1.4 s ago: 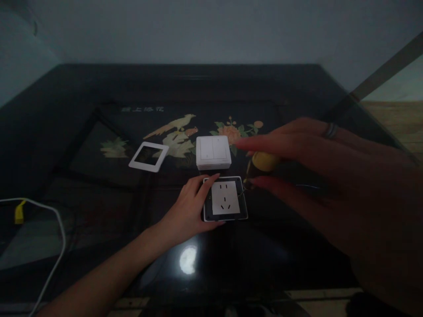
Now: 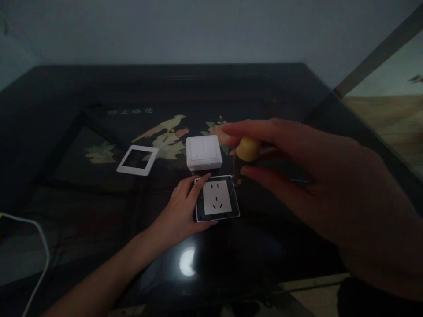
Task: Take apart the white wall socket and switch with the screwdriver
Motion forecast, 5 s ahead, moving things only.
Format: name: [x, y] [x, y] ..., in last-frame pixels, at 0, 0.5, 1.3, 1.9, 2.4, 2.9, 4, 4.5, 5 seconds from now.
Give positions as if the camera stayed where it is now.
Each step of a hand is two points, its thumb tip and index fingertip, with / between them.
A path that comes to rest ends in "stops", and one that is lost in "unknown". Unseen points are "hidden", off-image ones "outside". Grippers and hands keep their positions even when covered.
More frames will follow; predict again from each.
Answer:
yellow and black screwdriver: [245, 158] [248, 160] [245, 164] [243, 164] [245, 163] [242, 168] [242, 168] [229, 164] [194, 198]
left hand: [212, 220]/[209, 176] [210, 216]/[210, 175] [211, 218]/[210, 175] [212, 218]/[210, 175] [211, 219]/[211, 175] [213, 219]/[211, 176] [213, 219]/[211, 175] [217, 233]/[210, 172] [181, 203]/[192, 178]
right hand: [244, 168]/[218, 136] [249, 164]/[220, 140] [239, 162]/[220, 141] [245, 166]/[217, 142] [243, 165]/[224, 145] [239, 171]/[223, 147] [229, 174]/[218, 151] [235, 175]/[208, 138] [198, 215]/[169, 183]

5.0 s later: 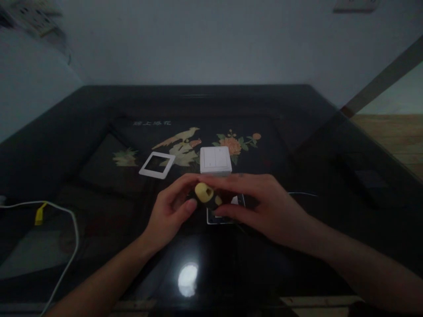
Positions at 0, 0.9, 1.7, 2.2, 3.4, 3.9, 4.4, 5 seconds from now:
yellow and black screwdriver: [211, 195] [171, 175] [183, 176] [214, 177] [210, 166] [211, 166] [208, 166] [204, 166]
left hand: [199, 199]/[208, 180] [154, 164]/[163, 160] [182, 175]/[182, 160] [220, 188]/[238, 164] [215, 176]/[225, 148] [214, 178]/[233, 143] [209, 179]/[228, 139] [210, 181]/[221, 145]
right hand: [213, 211]/[193, 181] [235, 226]/[228, 190] stops

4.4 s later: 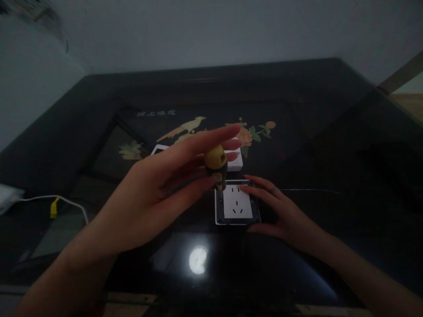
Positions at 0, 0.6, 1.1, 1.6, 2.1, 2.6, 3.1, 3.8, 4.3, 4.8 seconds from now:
left hand: [218, 183]/[245, 132] [219, 185]/[236, 141] [219, 181]/[234, 151] [223, 186]/[241, 148] [213, 177]/[239, 139] [213, 176]/[239, 129] [215, 177]/[241, 133] [225, 186]/[241, 123] [216, 184]/[236, 138] [223, 184]/[249, 138]

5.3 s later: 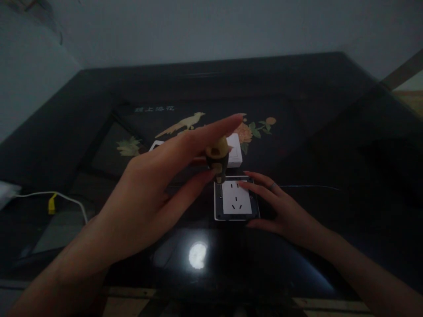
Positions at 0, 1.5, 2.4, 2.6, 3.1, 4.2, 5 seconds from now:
yellow and black screwdriver: [217, 158] [211, 170] [209, 173] [196, 162] [166, 139] [183, 170] [184, 174]
left hand: [209, 173]/[243, 123] [221, 178]/[244, 141] [225, 182]/[240, 136] [219, 180]/[221, 123] [167, 140]/[163, 133] [183, 174]/[186, 169] [200, 203]/[205, 169]
right hand: [247, 220]/[238, 185] [247, 219]/[238, 185] [247, 219]/[238, 186] [247, 218]/[238, 186] [244, 215]/[233, 186] [226, 219]/[212, 194] [223, 219]/[214, 188]

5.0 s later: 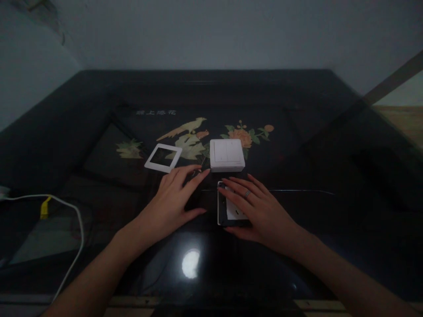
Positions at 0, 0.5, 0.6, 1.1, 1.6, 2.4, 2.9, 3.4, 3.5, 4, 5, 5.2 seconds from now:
yellow and black screwdriver: [196, 171] [196, 171] [196, 171] [196, 171] [188, 173] [173, 173] [182, 177] [196, 184] [211, 185] [240, 171] [228, 172] [228, 172]
left hand: [203, 206]/[209, 173] [220, 223]/[226, 181] [219, 223]/[227, 182] [218, 227]/[223, 176] [183, 183]/[184, 172] [156, 162]/[149, 146] [171, 178]/[161, 154] [195, 197]/[171, 148] [212, 201]/[215, 149] [243, 190]/[263, 146] [231, 184]/[254, 149] [232, 190]/[260, 144]
right hand: [227, 222]/[218, 191] [225, 222]/[219, 193] [225, 222]/[219, 193] [226, 224]/[219, 190] [225, 232]/[219, 189] [242, 231]/[235, 185] [243, 228]/[236, 186] stops

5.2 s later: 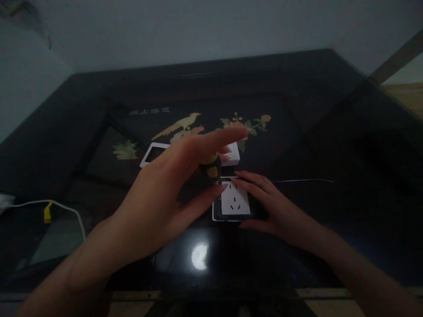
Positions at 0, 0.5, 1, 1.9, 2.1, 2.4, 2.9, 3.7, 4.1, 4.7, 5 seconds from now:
yellow and black screwdriver: [211, 167] [206, 168] [216, 176] [199, 154] [200, 153] [205, 155] [207, 156] [145, 133] [129, 127] [224, 189] [329, 162]
small metal screw: hidden hidden hidden hidden hidden hidden [219, 198] [187, 177] [167, 169] [173, 171] [177, 172]
left hand: [220, 185]/[241, 134] [225, 179]/[224, 144] [223, 192]/[241, 152] [199, 166]/[214, 129] [199, 167]/[214, 130] [199, 168]/[214, 132] [202, 169]/[215, 134] [156, 147]/[154, 92] [146, 143]/[138, 79] unknown

